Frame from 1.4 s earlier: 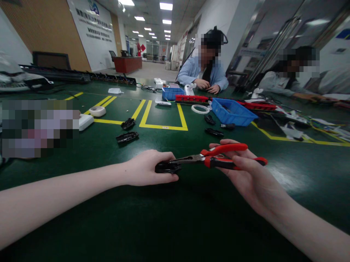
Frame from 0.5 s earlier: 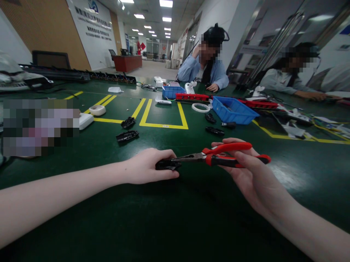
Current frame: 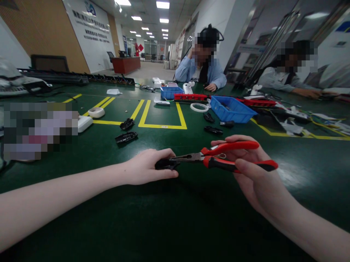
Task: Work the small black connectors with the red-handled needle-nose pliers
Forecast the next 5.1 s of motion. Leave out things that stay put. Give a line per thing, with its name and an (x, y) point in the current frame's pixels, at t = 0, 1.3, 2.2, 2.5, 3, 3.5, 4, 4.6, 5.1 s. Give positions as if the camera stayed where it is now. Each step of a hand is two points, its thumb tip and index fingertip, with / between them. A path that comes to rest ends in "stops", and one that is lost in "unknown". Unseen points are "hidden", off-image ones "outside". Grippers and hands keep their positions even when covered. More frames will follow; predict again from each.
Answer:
red-handled needle-nose pliers: (213, 157) (215, 158) (214, 157) (214, 157) (214, 157) (214, 157) (214, 157) (216, 162) (217, 166)
left hand: (179, 173)/(176, 165) (180, 180)/(175, 169) stops
right hand: (228, 155)/(228, 139) (233, 152)/(228, 138) (232, 150)/(227, 138) (232, 151)/(227, 138) (232, 150)/(226, 138) (232, 150)/(225, 138) (233, 148)/(226, 138) (235, 165)/(233, 141) (235, 177)/(236, 146)

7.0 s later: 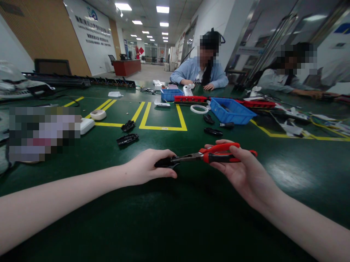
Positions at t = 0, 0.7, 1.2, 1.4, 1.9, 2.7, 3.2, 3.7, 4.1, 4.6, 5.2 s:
right hand: (227, 144)/(219, 142) (224, 142)/(215, 142) (222, 142)/(214, 143) (220, 142)/(213, 143) (219, 141)/(212, 143) (219, 143)/(210, 143) (218, 143)/(209, 142) (217, 144)/(210, 143) (222, 144)/(213, 142) (224, 157)/(221, 141) (224, 152)/(217, 143)

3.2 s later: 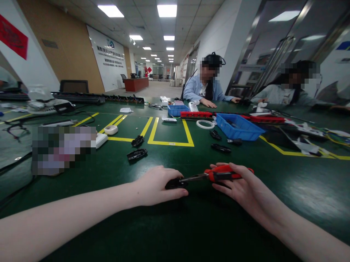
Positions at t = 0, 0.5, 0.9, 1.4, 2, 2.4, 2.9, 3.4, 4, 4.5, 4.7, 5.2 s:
red-handled needle-nose pliers: (215, 175) (214, 175) (215, 176) (217, 180) (217, 180) (216, 180) (216, 181) (215, 181) (211, 181) (214, 177) stops
left hand: (189, 193)/(184, 186) (188, 191)/(182, 188) (181, 195)/(183, 187) (178, 192)/(182, 187) (179, 194)/(182, 187) (179, 194)/(182, 188) (179, 194)/(182, 187) (179, 194)/(182, 188) (179, 195)/(182, 188) (182, 197)/(180, 191) (184, 196)/(180, 190) (186, 196)/(184, 186)
right hand: (225, 162)/(216, 161) (224, 164)/(217, 161) (229, 165)/(220, 161) (232, 180)/(228, 161) (231, 173)/(224, 163) (232, 173)/(225, 163) (231, 176)/(226, 163) (230, 177)/(224, 162) (227, 181)/(224, 157) (228, 168)/(227, 161) (229, 168)/(228, 162) (231, 171)/(233, 161)

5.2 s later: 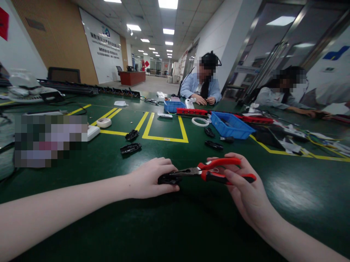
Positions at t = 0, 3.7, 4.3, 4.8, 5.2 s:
red-handled needle-nose pliers: (209, 171) (196, 158) (197, 162) (201, 167) (201, 171)
small black connector: (169, 179) (166, 180) (166, 177) (166, 171) (166, 172)
right hand: (223, 165)/(225, 156) (200, 171)/(209, 156) (197, 172)/(200, 161) (204, 177)/(202, 164) (201, 179)/(201, 164)

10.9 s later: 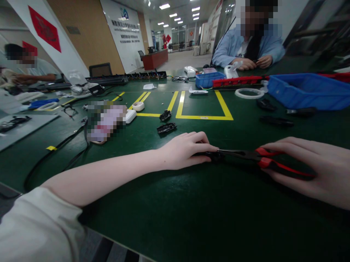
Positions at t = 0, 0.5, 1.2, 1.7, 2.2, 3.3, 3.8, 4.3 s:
red-handled needle-nose pliers: (267, 158) (270, 159) (269, 160) (268, 161) (265, 161) (263, 161) (263, 160) (258, 161)
small black connector: (212, 156) (212, 157) (208, 157) (207, 156) (205, 155) stops
right hand: (269, 169)/(263, 151) (273, 170)/(267, 152) (272, 165)/(268, 150) (271, 166)/(264, 153) (265, 171)/(257, 153) (267, 167)/(256, 149) (265, 168)/(255, 149) (262, 171)/(250, 151)

